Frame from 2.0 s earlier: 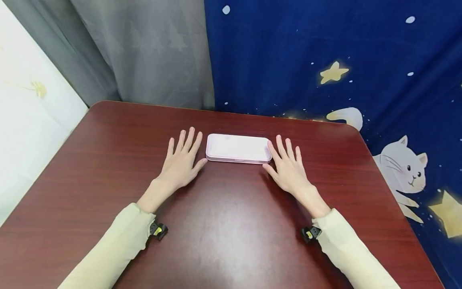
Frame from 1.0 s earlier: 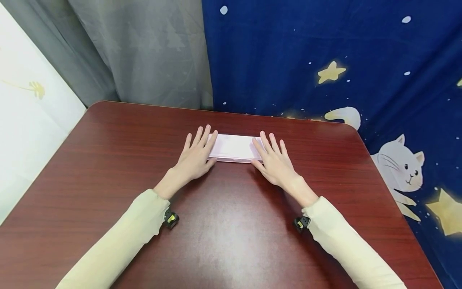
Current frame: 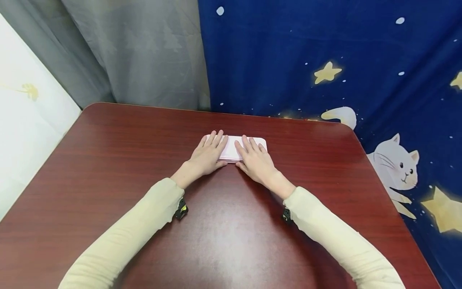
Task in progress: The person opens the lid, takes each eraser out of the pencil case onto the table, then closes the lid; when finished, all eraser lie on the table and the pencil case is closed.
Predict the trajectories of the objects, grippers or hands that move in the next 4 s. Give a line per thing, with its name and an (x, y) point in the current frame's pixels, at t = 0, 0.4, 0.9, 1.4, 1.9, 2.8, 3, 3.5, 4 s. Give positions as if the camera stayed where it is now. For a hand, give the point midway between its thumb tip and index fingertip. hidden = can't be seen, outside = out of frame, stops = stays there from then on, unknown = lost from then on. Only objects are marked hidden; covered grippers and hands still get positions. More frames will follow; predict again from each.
left hand: (223, 149) (223, 149) (223, 150) (223, 151) (223, 151) (223, 147) (221, 147) (214, 136) (212, 128)
right hand: (232, 152) (232, 151) (233, 149) (232, 149) (232, 150) (241, 151) (244, 150) (248, 144) (257, 131)

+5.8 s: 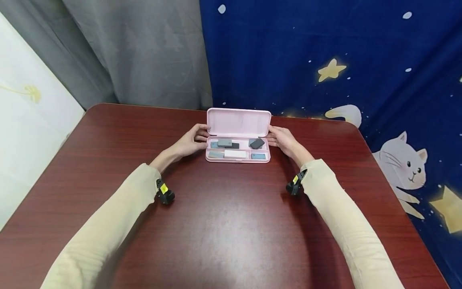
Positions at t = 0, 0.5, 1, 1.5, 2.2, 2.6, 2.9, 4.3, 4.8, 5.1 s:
white eraser: (235, 153) (235, 153) (235, 153) (235, 153) (235, 153) (235, 153) (235, 153) (234, 154) (238, 147) (242, 144)
right hand: (263, 127) (263, 128) (262, 128) (261, 128) (266, 132) (248, 138) (238, 145) (229, 154) (233, 145) (238, 140)

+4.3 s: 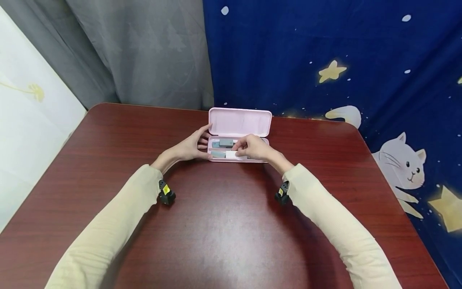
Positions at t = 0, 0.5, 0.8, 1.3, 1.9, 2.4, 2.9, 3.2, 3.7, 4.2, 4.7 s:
white eraser: (235, 154) (239, 147) (243, 144) (244, 147) (238, 156) (226, 169) (216, 172) stops
right hand: (231, 153) (235, 144) (239, 140) (239, 143) (234, 151) (222, 164) (211, 167) (210, 169) (210, 168) (211, 169) (213, 170)

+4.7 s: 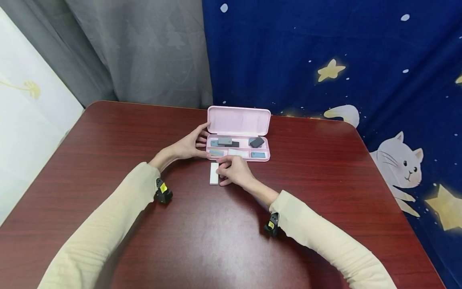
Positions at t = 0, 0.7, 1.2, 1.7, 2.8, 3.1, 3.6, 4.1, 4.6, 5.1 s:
right hand: (212, 168) (220, 162) (236, 149) (237, 146) (230, 154) (231, 153) (229, 153) (233, 141) (235, 142) (238, 146)

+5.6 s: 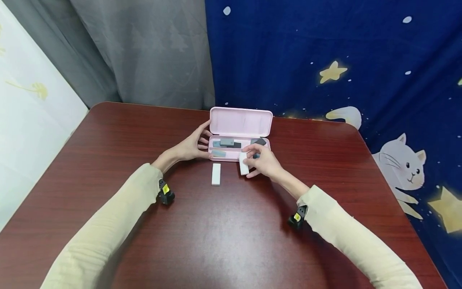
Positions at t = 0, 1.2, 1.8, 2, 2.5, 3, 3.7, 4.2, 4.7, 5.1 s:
white eraser: (244, 164) (229, 174) stops
right hand: (238, 157) (223, 169) (224, 169) (224, 169) (224, 169) (224, 170) (230, 167) (228, 155) (221, 149) (216, 151)

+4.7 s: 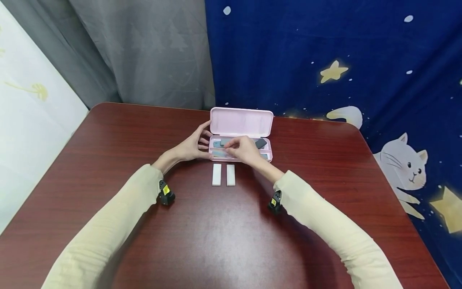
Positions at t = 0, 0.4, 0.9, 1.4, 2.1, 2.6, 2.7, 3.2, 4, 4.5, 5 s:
light gray eraser: (219, 154) (219, 154) (219, 154) (218, 153) (226, 148) (235, 149) (237, 148) (246, 156) (244, 173) stops
right hand: (221, 149) (216, 151) (215, 152) (213, 151) (219, 144) (229, 144) (231, 143) (240, 150) (239, 168) stops

